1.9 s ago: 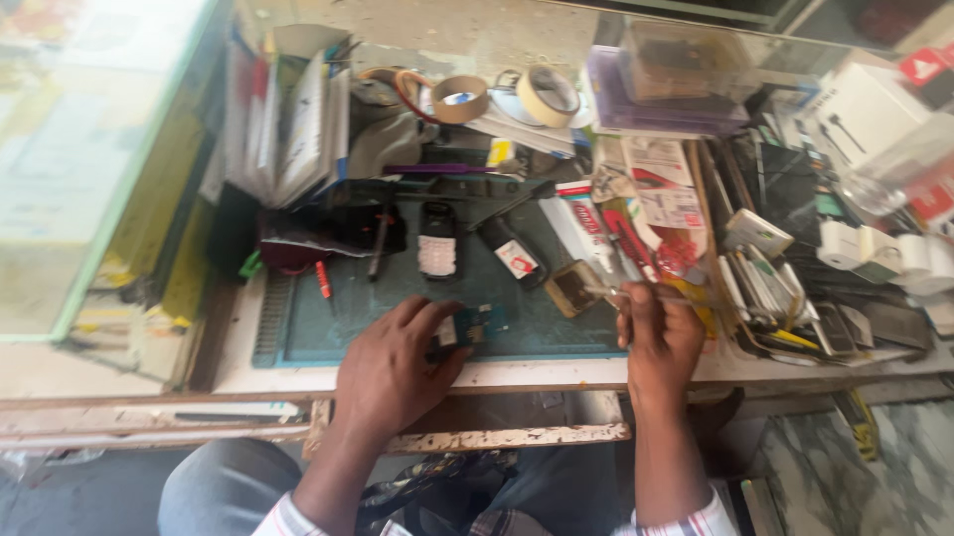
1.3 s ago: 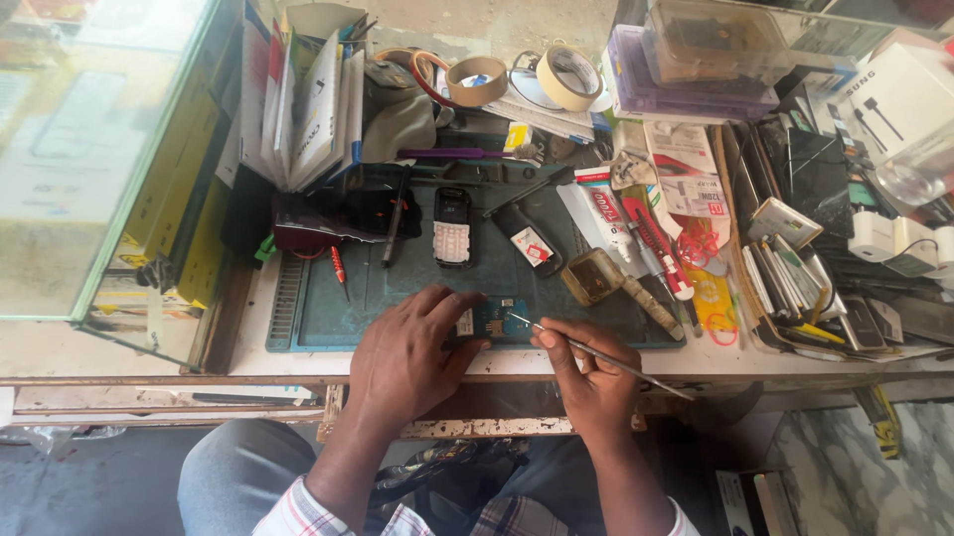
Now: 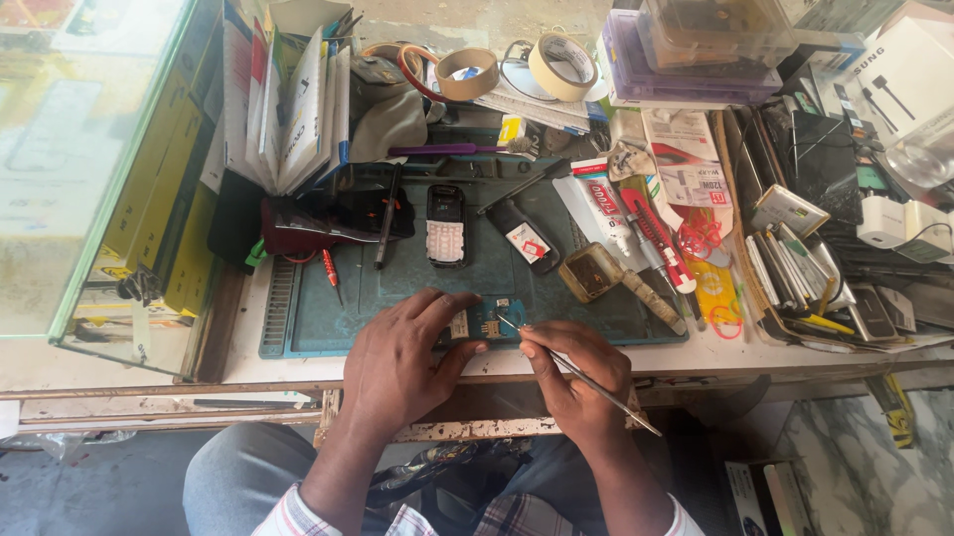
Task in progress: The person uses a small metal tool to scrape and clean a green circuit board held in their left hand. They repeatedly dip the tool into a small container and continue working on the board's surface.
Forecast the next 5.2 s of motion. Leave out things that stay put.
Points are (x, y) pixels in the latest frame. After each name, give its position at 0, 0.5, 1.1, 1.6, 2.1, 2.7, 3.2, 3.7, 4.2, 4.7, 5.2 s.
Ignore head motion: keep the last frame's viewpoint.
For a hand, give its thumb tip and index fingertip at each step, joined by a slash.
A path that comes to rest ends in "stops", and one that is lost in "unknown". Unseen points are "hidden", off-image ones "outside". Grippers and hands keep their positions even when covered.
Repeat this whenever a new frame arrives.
thin metal scraping tool: (577, 372) (574, 375) (571, 379) (576, 372) (577, 378) (581, 373) (589, 364) (593, 364) (700, 303) (671, 269) (666, 269)

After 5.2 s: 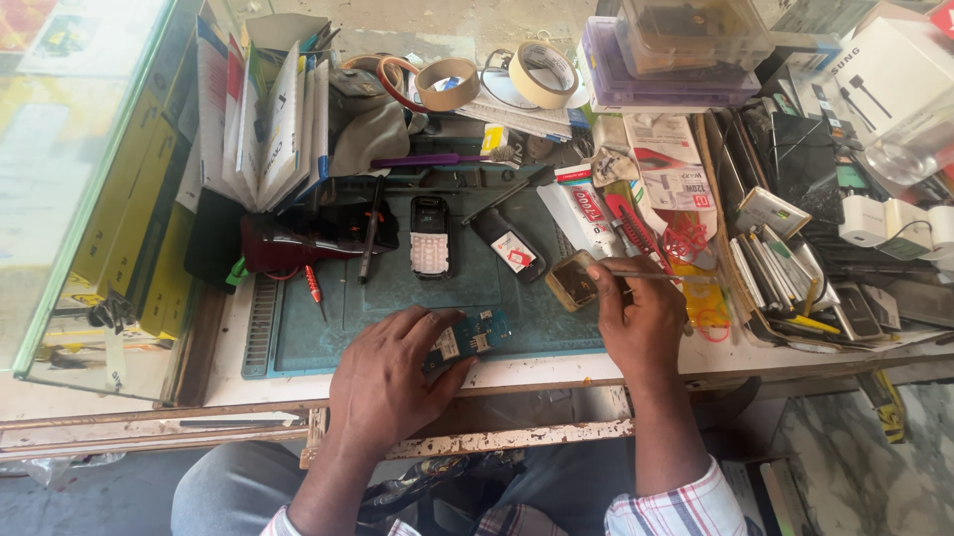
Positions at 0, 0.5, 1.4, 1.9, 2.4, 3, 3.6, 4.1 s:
thin metal scraping tool: (650, 275) (647, 273) (646, 268) (672, 269) (641, 317) (579, 341) stops
right hand: (593, 268)/(601, 267) (590, 268)/(601, 266) (591, 267)/(601, 264) (613, 264)/(614, 265) (608, 318)/(601, 302) (540, 347)/(538, 335) (529, 353)/(526, 343) (527, 352)/(524, 340)

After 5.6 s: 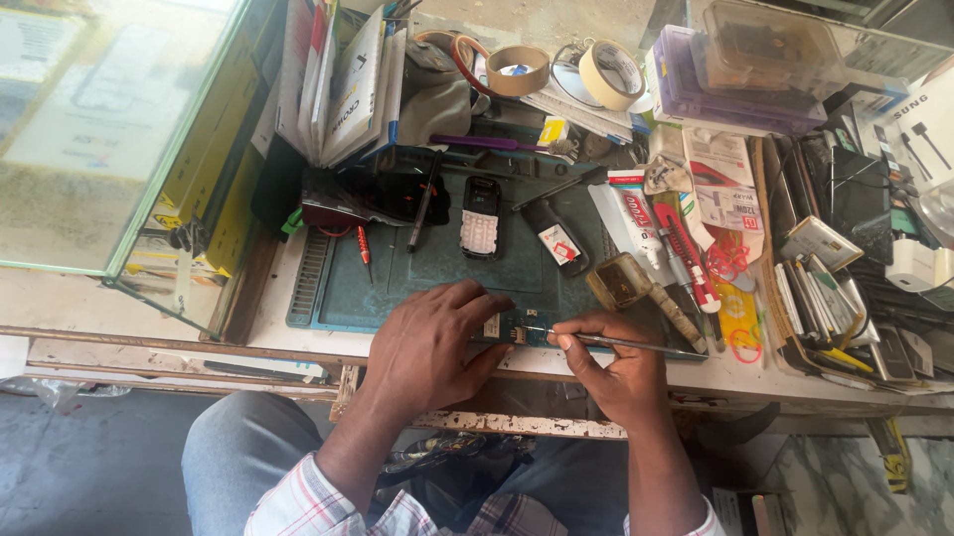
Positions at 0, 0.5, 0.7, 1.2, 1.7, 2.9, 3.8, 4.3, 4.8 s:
thin metal scraping tool: (613, 341) (614, 342) (613, 343) (618, 333) (636, 336) (610, 349) (618, 353) (632, 357) (628, 360)
right hand: (562, 340)/(560, 330) (563, 339)/(560, 329) (563, 341)/(560, 330) (587, 334)/(586, 321) (580, 334)/(577, 325) (571, 342)/(573, 331) (583, 344)/(582, 334) (581, 350)/(582, 338) (575, 353)/(576, 342)

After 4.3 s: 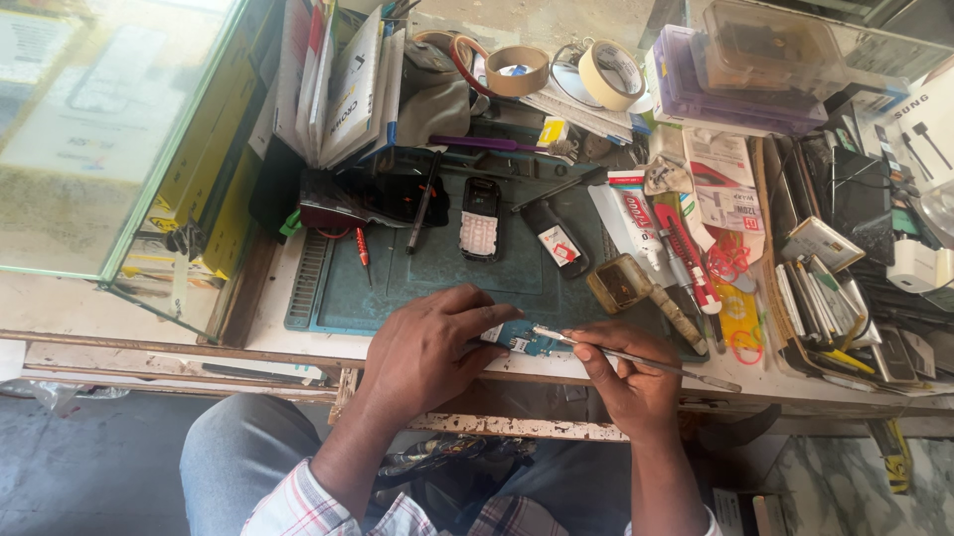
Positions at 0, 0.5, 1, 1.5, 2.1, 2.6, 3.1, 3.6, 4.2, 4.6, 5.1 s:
right hand: (581, 350)/(582, 338) (576, 353)/(577, 343) (574, 353)/(573, 344) (571, 353)/(571, 341) (577, 351)/(577, 342) (575, 354)/(576, 343) (579, 353)/(583, 340) (578, 355)/(588, 345) (579, 358)/(584, 350) (576, 360)/(582, 354) (585, 361)/(592, 355)

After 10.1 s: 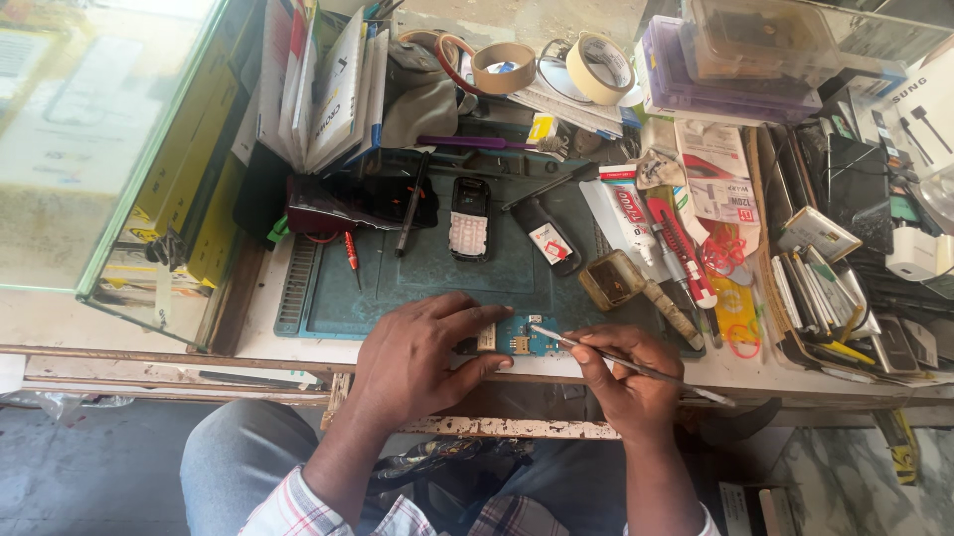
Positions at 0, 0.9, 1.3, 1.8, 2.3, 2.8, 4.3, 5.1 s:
blue-green circuit board: (508, 337) (501, 336) (500, 335) (498, 333) (499, 333) (499, 352) (487, 323) (491, 323)
thin metal scraping tool: (628, 363) (607, 378) (584, 393) (569, 388) (628, 377) (623, 368) (625, 362) (587, 386)
left hand: (506, 363)/(504, 312) (507, 364)/(492, 317) (507, 360)/(487, 316) (505, 355)/(486, 312) (505, 358)/(490, 317) (493, 382)/(498, 327) (491, 351)/(484, 303) (486, 350)/(475, 301)
right hand: (581, 351)/(589, 342) (556, 351)/(569, 343) (538, 360)/(554, 351) (540, 370)/(555, 364) (584, 356)/(593, 348) (586, 368)/(594, 356) (581, 347)/(590, 332) (550, 344)/(546, 310)

